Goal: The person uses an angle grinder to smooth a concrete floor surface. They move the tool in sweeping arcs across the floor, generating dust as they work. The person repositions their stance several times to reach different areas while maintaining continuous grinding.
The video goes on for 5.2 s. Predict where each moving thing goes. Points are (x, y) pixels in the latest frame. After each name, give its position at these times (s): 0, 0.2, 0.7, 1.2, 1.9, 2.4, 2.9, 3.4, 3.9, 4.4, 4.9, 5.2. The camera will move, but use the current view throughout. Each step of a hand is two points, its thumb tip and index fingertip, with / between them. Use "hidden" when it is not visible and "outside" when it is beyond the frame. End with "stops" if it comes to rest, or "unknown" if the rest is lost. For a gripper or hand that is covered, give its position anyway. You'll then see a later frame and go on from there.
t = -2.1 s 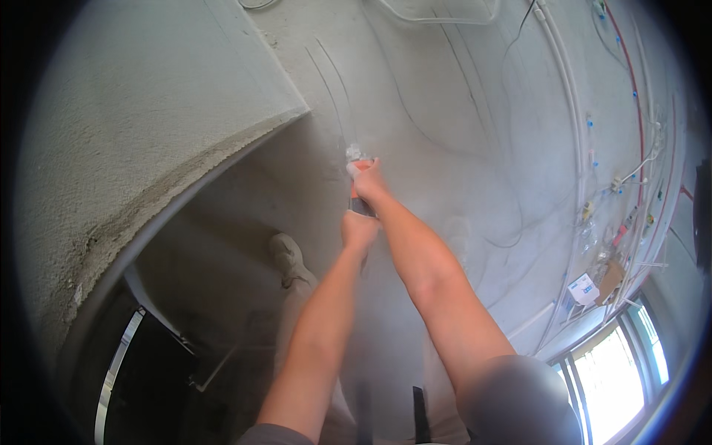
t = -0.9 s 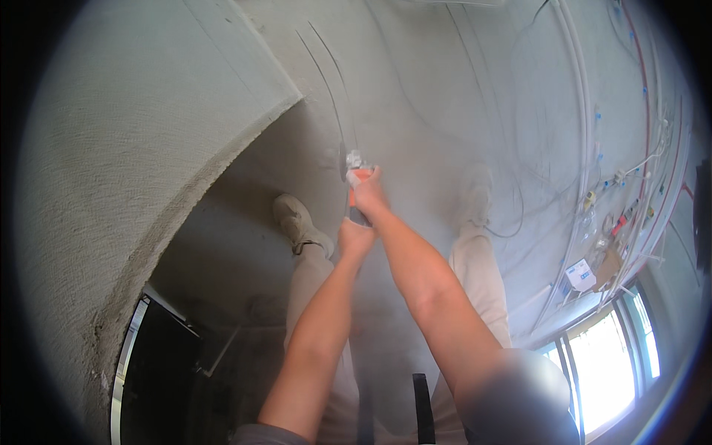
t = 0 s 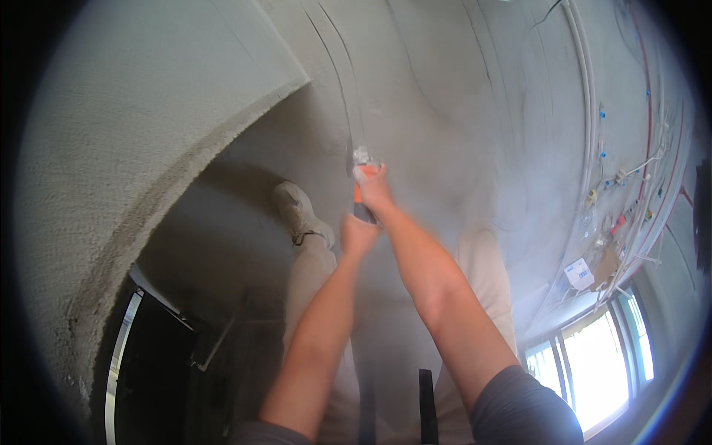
orange and black angle grinder: (364, 184) (363, 181) (363, 140) (361, 124) (358, 99) (354, 77) (346, 59) (351, 71) (368, 140) (365, 139) (366, 156) (365, 170)
left hand: (383, 223)/(361, 222) (385, 221)/(363, 223) (381, 177)/(372, 191) (385, 161)/(372, 175) (385, 133)/(377, 149) (387, 111)/(374, 125) (387, 95)/(371, 104) (388, 112)/(376, 119) (391, 185)/(372, 182) (386, 175)/(373, 187) (390, 199)/(374, 203) (388, 211)/(367, 210)
right hand: (355, 167)/(384, 162) (354, 166)/(385, 160) (350, 126)/(384, 117) (349, 112)/(384, 102) (343, 85)/(378, 73) (338, 66)/(375, 53) (328, 49)/(363, 37) (331, 59)/(361, 49) (356, 129)/(387, 119) (352, 124)/(383, 116) (353, 142)/(384, 133) (355, 155)/(384, 148)

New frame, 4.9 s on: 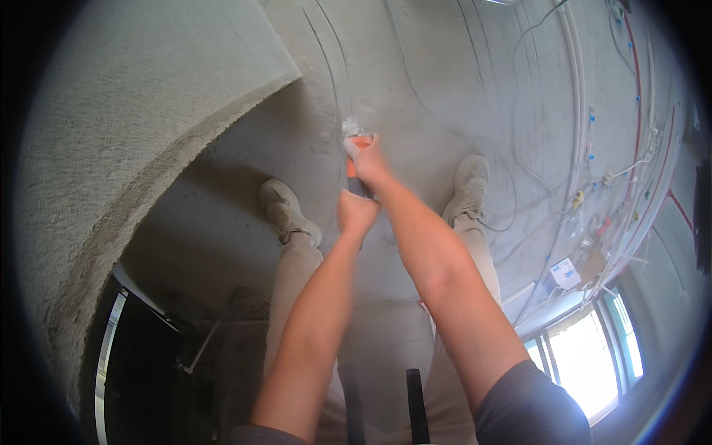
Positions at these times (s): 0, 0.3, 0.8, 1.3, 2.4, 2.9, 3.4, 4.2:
orange and black angle grinder: (357, 157) (355, 170) (362, 193) (379, 224) (354, 234) (357, 221) (358, 219) (352, 233)
left hand: (380, 200)/(364, 204) (378, 213)/(356, 212) (378, 238)/(350, 232) (385, 316)/(377, 302) (364, 269)/(339, 263) (370, 260)/(345, 255) (369, 259)/(346, 255) (359, 270)/(340, 268)
right hand: (344, 142)/(376, 134) (346, 156)/(375, 149) (356, 176)/(381, 170) (372, 210)/(385, 198) (349, 223)/(370, 217) (350, 210)/(376, 207) (351, 208)/(376, 205) (348, 221)/(371, 218)

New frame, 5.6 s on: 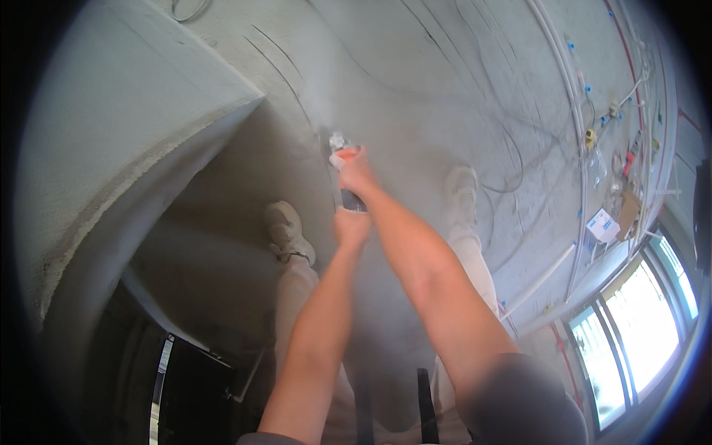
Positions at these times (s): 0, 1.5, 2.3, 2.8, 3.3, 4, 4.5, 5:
orange and black angle grinder: (347, 170) (355, 205) (358, 220) (355, 201) (359, 230) (342, 149) (348, 154) (330, 147)
left hand: (376, 213)/(363, 220) (375, 245)/(357, 244) (375, 256)/(355, 256) (378, 240)/(360, 243) (374, 266)/(356, 266) (374, 190)/(358, 197) (380, 191)/(362, 199) (358, 184)/(349, 189)
right hand: (332, 164)/(361, 154) (345, 189)/(374, 179) (347, 205)/(373, 194) (344, 188)/(373, 177) (350, 219)/(375, 211) (326, 138)/(358, 123) (333, 144)/(364, 130) (328, 144)/(351, 125)

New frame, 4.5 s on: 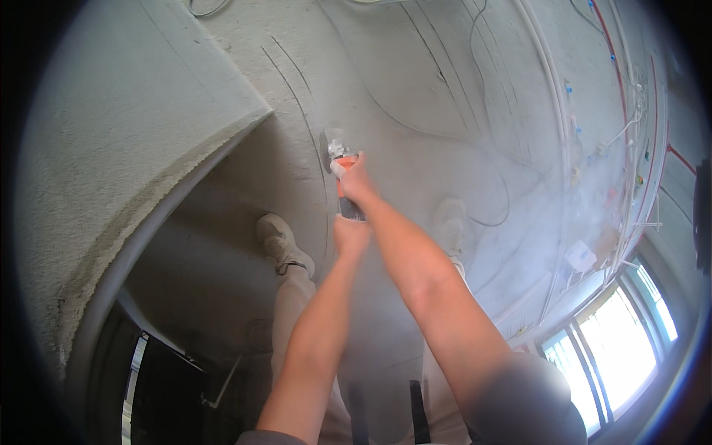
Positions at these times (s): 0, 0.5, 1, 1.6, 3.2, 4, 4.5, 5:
orange and black angle grinder: (346, 177) (330, 168) (336, 172) (346, 171) (348, 174) (356, 207) (353, 196) (361, 223)
left hand: (374, 217)/(355, 222) (353, 207)/(343, 211) (356, 207)/(347, 213) (376, 212)/(360, 219) (380, 212)/(368, 219) (376, 242)/(370, 253) (381, 234)/(368, 242) (387, 256)/(367, 260)
right hand: (333, 167)/(363, 155) (328, 165)/(352, 149) (324, 158)/(332, 158) (331, 161)/(361, 147) (332, 164)/(362, 148) (344, 196)/(373, 183) (339, 183)/(366, 173) (348, 211)/(376, 198)

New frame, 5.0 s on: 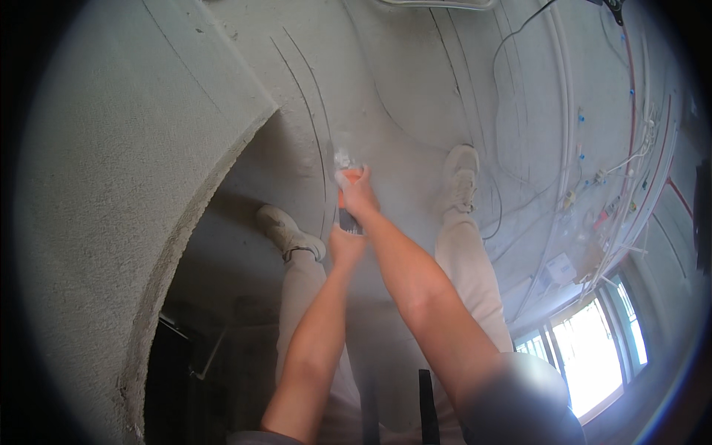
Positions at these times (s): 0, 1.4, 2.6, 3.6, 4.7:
orange and black angle grinder: (348, 190) (347, 156) (341, 95) (336, 68) (349, 86)
left hand: (373, 230)/(351, 231) (373, 197)/(349, 199) (378, 138)/(359, 142) (377, 111)/(358, 116) (380, 130)/(363, 137)
right hand: (336, 175)/(368, 166) (333, 143)/(365, 130) (323, 84)/(360, 67) (316, 59)/(351, 41) (328, 74)/(360, 59)

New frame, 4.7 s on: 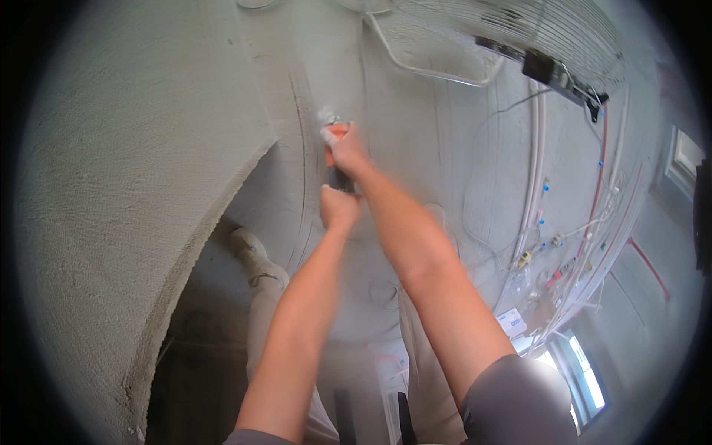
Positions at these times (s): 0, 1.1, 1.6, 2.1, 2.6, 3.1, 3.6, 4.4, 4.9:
orange and black angle grinder: (337, 146) (295, 280) (319, 349) (327, 419) (233, 407) (184, 388) (185, 381) (198, 342) (209, 327)
left hand: (356, 193)/(339, 195) (284, 321)/(266, 303) (265, 366)/(265, 347) (168, 332)/(170, 321) (102, 299)/(104, 287) (66, 305)/(65, 298) (71, 290)/(74, 282) (124, 266)/(128, 262) (189, 344)/(189, 328)
right hand: (321, 132)/(351, 120) (295, 282)/(317, 271) (346, 367)/(350, 349) (350, 423)/(348, 407) (256, 415)/(252, 402) (203, 394)/(198, 383) (203, 387)/(199, 375) (214, 346)/(211, 336) (219, 323)/(221, 317)

